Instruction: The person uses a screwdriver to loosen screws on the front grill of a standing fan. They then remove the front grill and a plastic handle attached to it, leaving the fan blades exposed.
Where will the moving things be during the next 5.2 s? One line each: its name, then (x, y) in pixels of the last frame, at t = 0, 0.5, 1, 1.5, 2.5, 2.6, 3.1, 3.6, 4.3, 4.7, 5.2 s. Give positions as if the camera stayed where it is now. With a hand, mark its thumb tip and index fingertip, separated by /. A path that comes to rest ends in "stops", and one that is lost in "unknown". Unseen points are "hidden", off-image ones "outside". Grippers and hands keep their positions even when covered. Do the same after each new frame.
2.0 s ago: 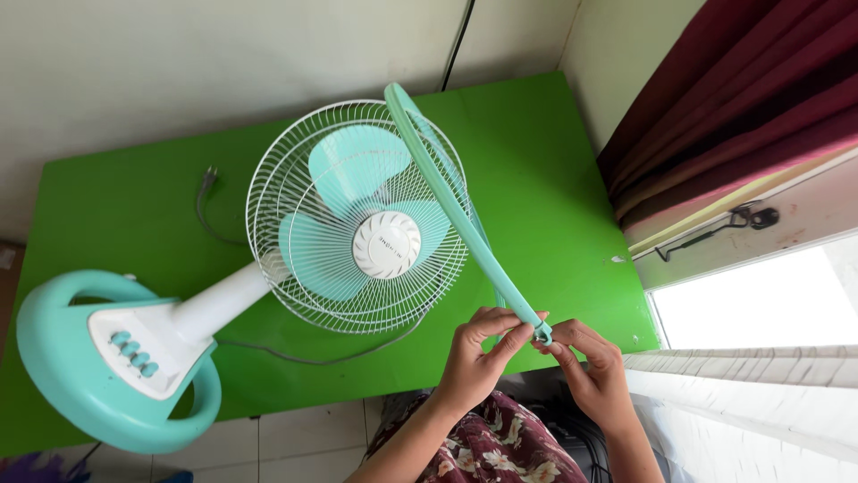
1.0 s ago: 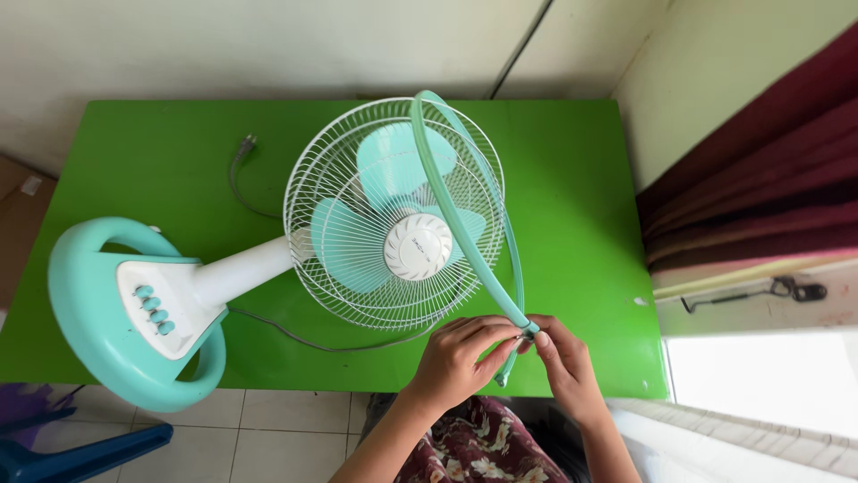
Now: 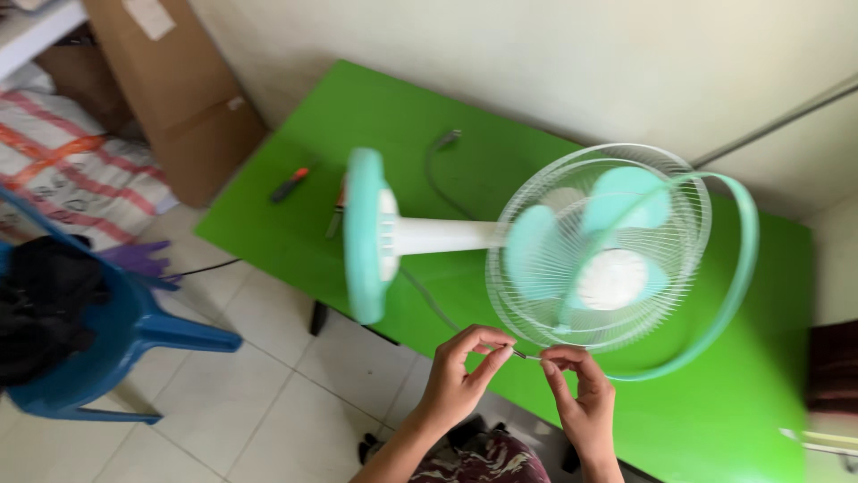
small metal screw: (526, 356) (274, 360) (240, 262) (268, 213) (291, 227) (292, 223) (257, 198) stops
left hand: (508, 351)/(509, 344) (275, 362)/(278, 353) (233, 270)/(239, 262) (275, 222)/(281, 219) (302, 252)/(318, 241) (302, 250)/(319, 235) (286, 231)/(301, 218) (265, 369)/(293, 353) (400, 395)/(427, 382) (481, 364)/(505, 346) (544, 332)/(554, 310)
right hand: (546, 365)/(548, 354) (330, 365)/(330, 355) (290, 274)/(293, 270) (300, 232)/(306, 231) (300, 241)/(304, 245) (298, 240)/(303, 244) (287, 256)/(293, 259) (288, 385)/(297, 383) (414, 457)/(422, 454) (493, 410)/(498, 406) (584, 402)/(593, 397)

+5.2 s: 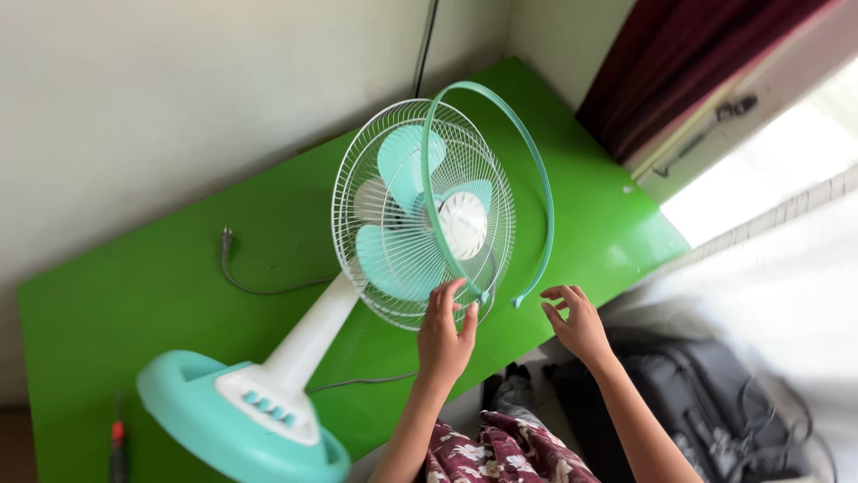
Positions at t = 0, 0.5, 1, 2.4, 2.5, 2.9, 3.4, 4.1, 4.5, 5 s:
teal plastic grill rim ring: (488, 190) (491, 184) (506, 173) outside outside outside (144, 438) (168, 424) (90, 456) (90, 456)
left hand: (475, 304)/(462, 280) (461, 246)/(432, 237) (452, 259)/(446, 263) outside outside outside outside outside outside (196, 480)/(140, 435)
right hand: (544, 304)/(544, 294) (555, 274)/(556, 273) (536, 248)/(531, 257) outside/(307, 482) outside outside (233, 395)/(256, 373) (272, 444)/(304, 408) outside/(218, 466) outside/(299, 463)

